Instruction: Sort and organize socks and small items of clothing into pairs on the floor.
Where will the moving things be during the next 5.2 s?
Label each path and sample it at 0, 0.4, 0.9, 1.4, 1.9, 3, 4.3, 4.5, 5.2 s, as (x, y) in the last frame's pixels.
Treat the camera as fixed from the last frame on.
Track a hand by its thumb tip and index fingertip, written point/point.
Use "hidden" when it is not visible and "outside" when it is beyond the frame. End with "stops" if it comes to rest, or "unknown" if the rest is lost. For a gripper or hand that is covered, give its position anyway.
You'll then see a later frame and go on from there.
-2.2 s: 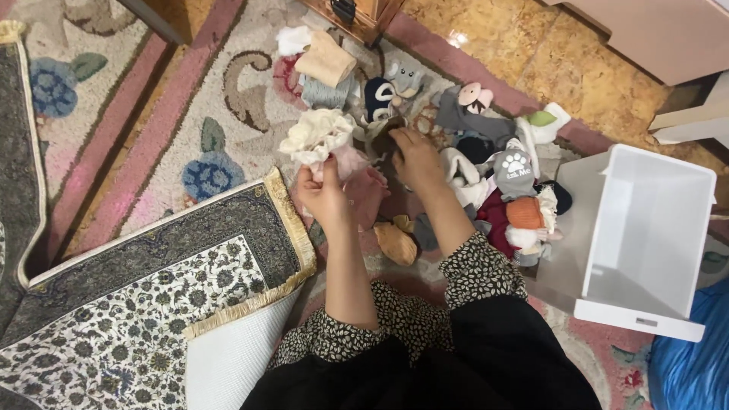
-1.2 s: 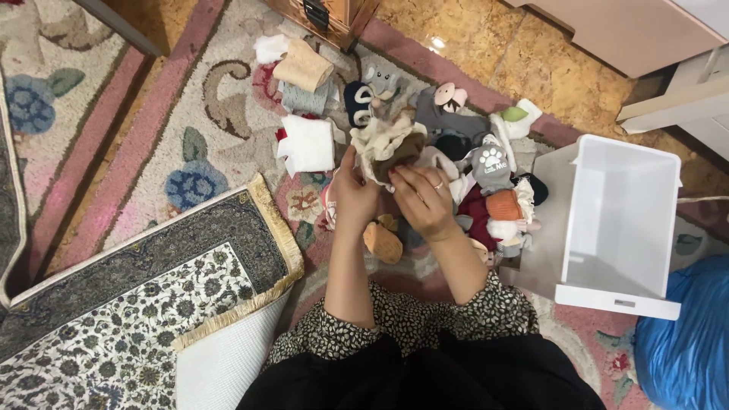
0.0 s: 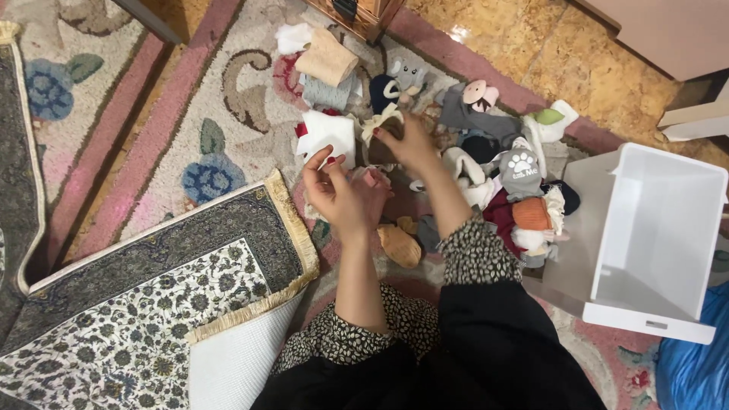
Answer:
brown socks with cream ruffles: (383, 137) (415, 141) stops
dark grey socks with bows: (427, 233) (427, 233) (472, 234) (466, 193) (450, 177) (504, 192) (551, 223) (605, 266) (658, 366)
dark grey sock with bow: (473, 117) (473, 117) (473, 117) (501, 118) (551, 143) hidden hidden hidden hidden
left hand: (334, 163)/(329, 151) (349, 165)/(343, 154) (455, 196)/(459, 191) (465, 202)/(466, 186) (444, 179)/(452, 175) (477, 198)/(486, 187) (508, 186)/(492, 202) (550, 195)/(560, 193) (611, 231)/(639, 235)
right hand: (376, 131)/(385, 125) (439, 113)/(448, 112) (486, 231)/(494, 206) (503, 140)/(508, 125) (553, 134)/(545, 120) (498, 211)/(504, 201) (558, 250)/(582, 241) (620, 272)/(640, 256) (703, 279)/(713, 261)

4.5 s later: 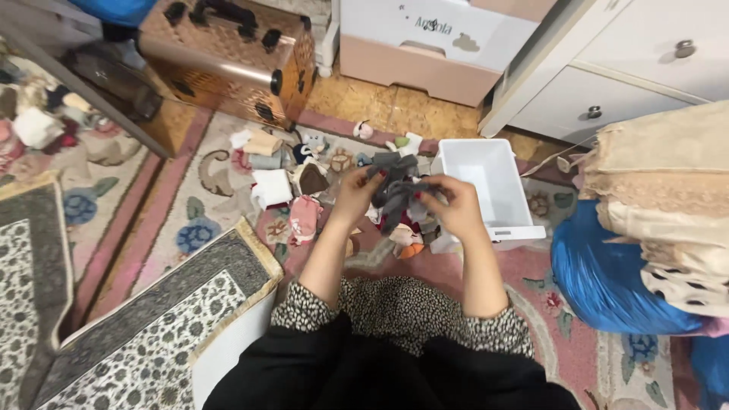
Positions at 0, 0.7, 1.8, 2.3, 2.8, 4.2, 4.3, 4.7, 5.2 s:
dark grey socks with bows: (395, 186) (401, 194) (375, 173) (373, 198) (391, 204) (394, 195) (396, 190) (400, 187) (414, 179)
left hand: (381, 175)/(387, 173) (391, 169)/(403, 167) (350, 137)/(372, 139) (349, 186)/(361, 184) (362, 194)/(375, 187) (396, 174)/(395, 171) (390, 166)/(397, 167) (393, 162)/(399, 164) (400, 196)/(390, 198)
right hand: (420, 195)/(421, 182) (417, 167)/(417, 158) (398, 219)/(414, 207) (398, 235)/(404, 233) (397, 198)/(408, 188) (406, 180)/(407, 169) (409, 175)/(410, 170) (412, 176)/(420, 156) (419, 162)/(423, 154)

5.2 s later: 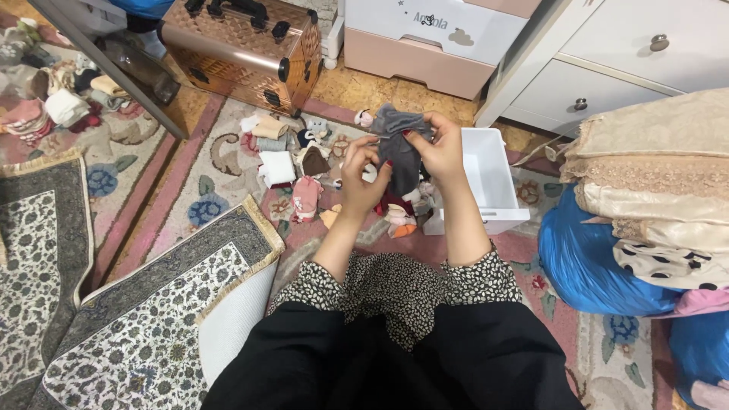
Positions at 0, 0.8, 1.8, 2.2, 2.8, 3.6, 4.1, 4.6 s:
dark grey socks with bows: (401, 148) (412, 145) (407, 147) (404, 179) (392, 201) (388, 193) (343, 179) (262, 143)
left hand: (388, 163)/(379, 164) (404, 200)/(399, 196) (403, 196)/(396, 162) (405, 179)/(408, 187) (376, 177)/(395, 177) (370, 204)/(379, 188) (273, 207)/(252, 197) (260, 238)/(242, 232)
right hand: (406, 132)/(409, 124) (430, 119)/(431, 109) (416, 140)/(410, 121) (414, 152)/(407, 131) (405, 191)/(392, 171) (411, 180)/(386, 184) (352, 181)/(352, 168) (271, 148)/(280, 139)

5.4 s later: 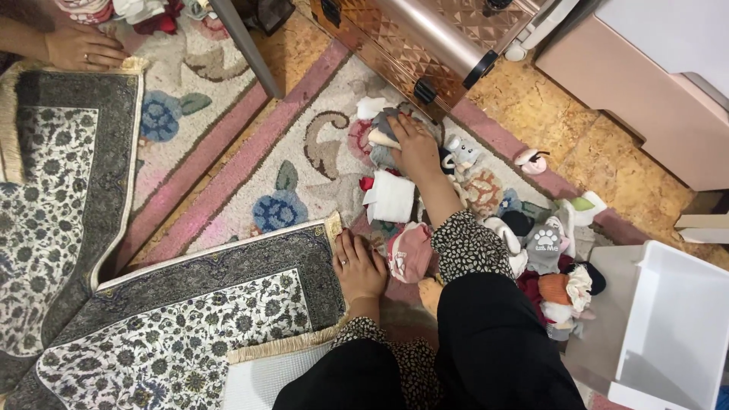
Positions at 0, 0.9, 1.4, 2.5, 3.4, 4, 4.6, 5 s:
dark grey socks with bows: (388, 125) (388, 151) (392, 149) (398, 156) stops
white frilly socks: hidden hidden hidden hidden (508, 274) (524, 290) (499, 261) (546, 311)
left hand: (374, 251)/(356, 235) (375, 253)/(356, 236) (374, 254)/(355, 237) (377, 255)/(357, 237) (513, 294)/(503, 284) (529, 288)/(530, 274) (492, 262)/(498, 247) (540, 305)/(544, 282)
right hand: (394, 149)/(391, 117) (390, 166)/(386, 158) (390, 165)/(409, 118) (460, 229)/(458, 213) (553, 326)/(559, 316) (559, 322)/(560, 316) (479, 314)/(500, 292) (563, 316)/(551, 301)

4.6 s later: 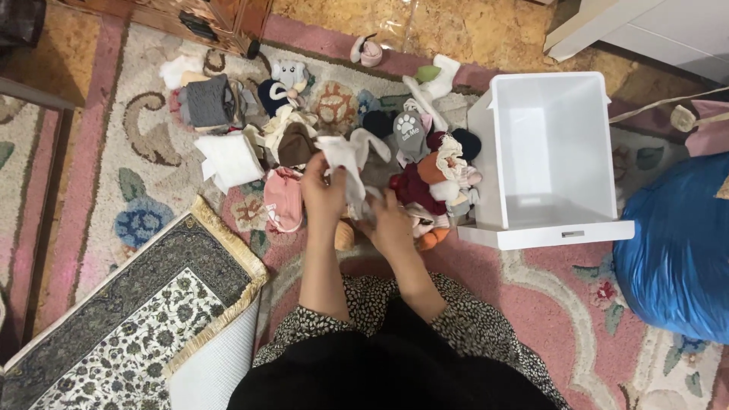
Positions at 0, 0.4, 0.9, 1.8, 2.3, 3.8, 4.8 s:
white frilly socks: (345, 165) (413, 189) (405, 177) (404, 190) (388, 191) (394, 179) (312, 90)
pink animal baby socks: (366, 51) (366, 51) (366, 51) (366, 51) (366, 51) (366, 51) (344, 61)
left hand: (340, 169)/(337, 153) (386, 190)/(385, 166) (401, 194)/(393, 166) (386, 179)/(391, 174) (380, 178)/(384, 171) (394, 192)/(385, 167) (307, 163)/(305, 161)
right hand: (365, 221)/(373, 191) (428, 187)/(416, 178) (398, 200)/(422, 176) (420, 192)/(424, 165) (413, 192)/(414, 189) (400, 184)/(413, 163) (354, 71)/(357, 50)

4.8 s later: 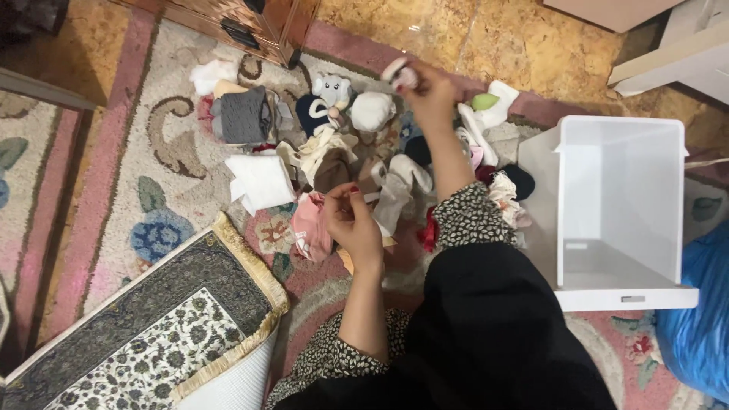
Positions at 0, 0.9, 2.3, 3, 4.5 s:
white socks with green leaves: (493, 102) (513, 98) (356, 74) stops
plain cream sock: (476, 132) (476, 132) (455, 125) (442, 185) (425, 203)
plain cream sock: (398, 190) (398, 190) (398, 190) (392, 197) (420, 200)
left hand: (356, 190)/(354, 187) (376, 186)/(377, 184) (369, 184)/(374, 180) (384, 194)/(347, 162) (416, 198)/(413, 184)
right hand: (406, 84)/(412, 61) (500, 111)/(512, 83) (453, 123)/(466, 123) (442, 195)/(449, 186) (433, 225)/(442, 211)

